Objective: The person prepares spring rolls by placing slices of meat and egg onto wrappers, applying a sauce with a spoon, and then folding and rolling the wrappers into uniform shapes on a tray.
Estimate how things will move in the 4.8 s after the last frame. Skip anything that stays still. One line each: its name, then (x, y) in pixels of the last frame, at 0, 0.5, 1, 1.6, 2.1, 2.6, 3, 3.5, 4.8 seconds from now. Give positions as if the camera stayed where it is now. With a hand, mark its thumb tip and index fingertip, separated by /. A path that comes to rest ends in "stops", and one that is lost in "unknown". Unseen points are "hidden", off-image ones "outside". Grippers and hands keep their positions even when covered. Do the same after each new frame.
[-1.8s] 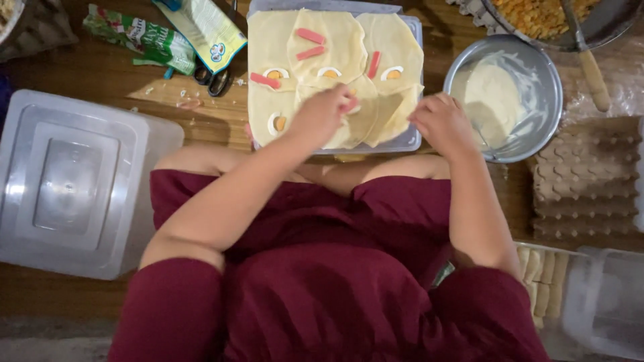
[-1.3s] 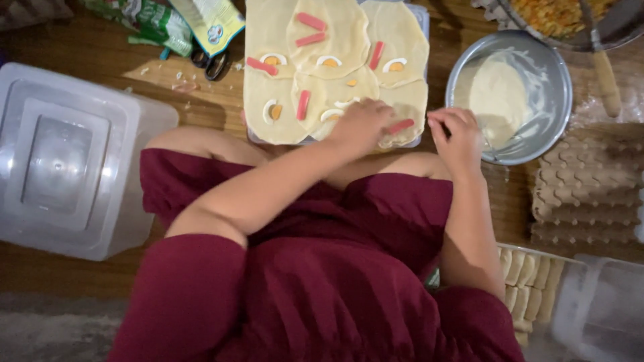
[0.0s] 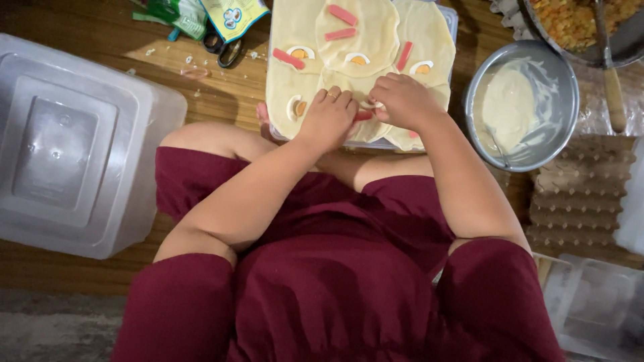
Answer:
pink sausage strip: (404, 55) (404, 55) (404, 55) (420, 63) (427, 71) stops
pink sausage strip: (342, 15) (342, 15) (342, 15) (342, 15) (337, 14) (340, 29) (362, 54) (296, 113) (304, 116)
pink sausage strip: (340, 34) (340, 34) (340, 34) (340, 34) (340, 34) (336, 35) (356, 60) (362, 60) (362, 60)
pink sausage strip: (289, 59) (289, 59) (289, 59) (289, 59) (285, 59) (287, 58) (298, 59) (298, 59) (305, 60)
boiled egg slice: (374, 104) (424, 127) stops
left hand: (351, 120)/(349, 110) (347, 88)/(340, 87) (287, 29)/(286, 29) (268, 17)/(266, 19) (262, 47)/(265, 40) (267, 54)/(268, 50) (277, 58)/(280, 54) (280, 63)/(275, 58) (269, 49)/(264, 46)
right hand: (377, 116)/(379, 105) (431, 135)/(424, 125) (422, 67)/(437, 88) (426, 50)/(429, 54) (334, 16)/(337, 6) (328, 32)/(330, 29) (350, 69)/(352, 57) (294, 114)/(294, 108) (397, 97)/(411, 84)

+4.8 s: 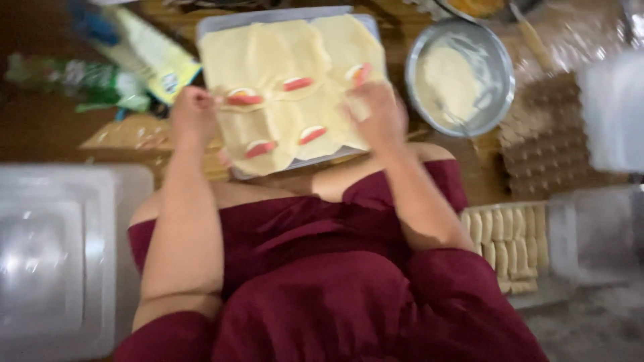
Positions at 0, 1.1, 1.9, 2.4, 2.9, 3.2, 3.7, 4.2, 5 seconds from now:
white plastic spoon: hidden (435, 99) (434, 39) (435, 92) (353, 119) (413, 86) (438, 102) (433, 93) (449, 81)
left hand: (214, 99)/(208, 98) (194, 99)/(187, 90) (194, 89)/(195, 78) (203, 92)/(204, 84) stops
right hand: (343, 106)/(350, 91) (451, 117)/(445, 112) (450, 74)/(446, 63) (445, 105)/(441, 103) (387, 142)/(376, 133) (438, 117)/(435, 114) (451, 118)/(449, 116) (453, 117)/(449, 110) (465, 95)/(461, 92)

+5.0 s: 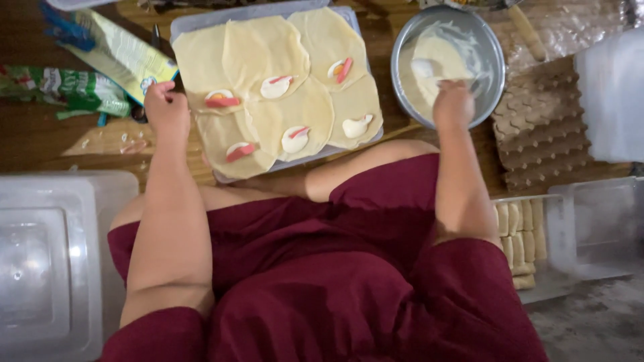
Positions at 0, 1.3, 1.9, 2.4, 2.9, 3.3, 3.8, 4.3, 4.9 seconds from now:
white plastic spoon: (429, 73) (415, 85) (393, 82) (218, 93) (370, 30) (418, 91) (408, 89) (236, 141) (238, 148)
left hand: (171, 93)/(172, 85) (175, 94)/(173, 85) (170, 95)/(164, 82) (158, 94)/(152, 80) stops
right hand: (444, 87)/(441, 84) (427, 91)/(424, 91) (413, 110)/(407, 99) (254, 105)/(248, 98) (391, 68)/(388, 65) (431, 104)/(428, 103) (430, 117)/(427, 108) (278, 150)/(267, 142) (274, 160)/(264, 152)

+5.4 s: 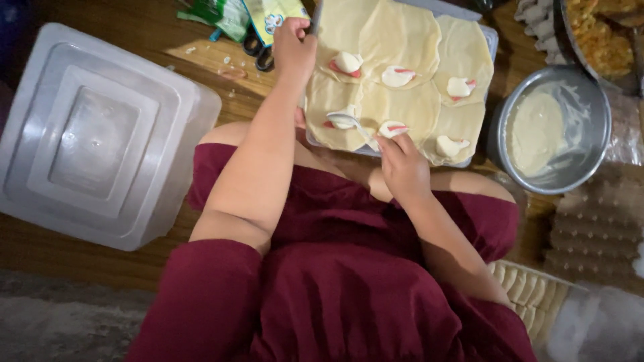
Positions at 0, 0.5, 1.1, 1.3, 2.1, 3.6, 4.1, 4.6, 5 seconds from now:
white plastic spoon: (350, 120) (552, 130) (528, 148) (522, 110) (494, 88) hidden (543, 169) stops
left hand: (305, 39)/(307, 25) (304, 38)/(306, 25) (302, 41)/(304, 31) (302, 39)/(304, 29) (305, 39)/(308, 27) (300, 41)/(299, 28) (317, 20)/(307, 31) (370, 70)/(365, 68) (373, 61)/(373, 53)
right hand: (382, 145)/(377, 137) (558, 157)/(559, 152) (543, 178)/(539, 171) (528, 146)/(526, 140) (503, 121)/(500, 112) (552, 158)/(567, 148) (492, 124)/(489, 120) (431, 99)/(435, 88) (570, 112)/(564, 108)

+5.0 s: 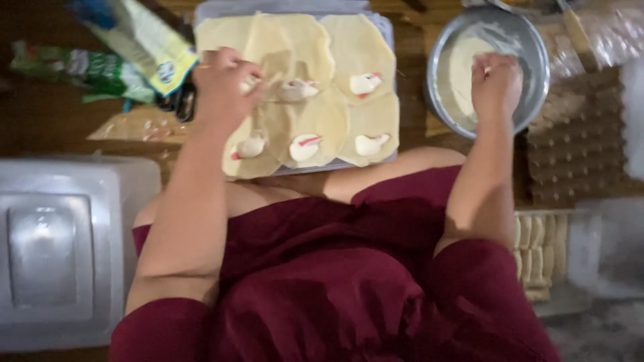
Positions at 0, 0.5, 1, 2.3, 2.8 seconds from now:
left hand: (264, 88)/(262, 80) (253, 77)/(248, 73) (255, 87)/(249, 82) (261, 98)/(261, 99) (270, 91)/(262, 92)
right hand: (482, 64)/(476, 61) (496, 125)/(501, 122) (516, 130)/(514, 132) (324, 98)/(322, 91) (326, 76)/(325, 73)

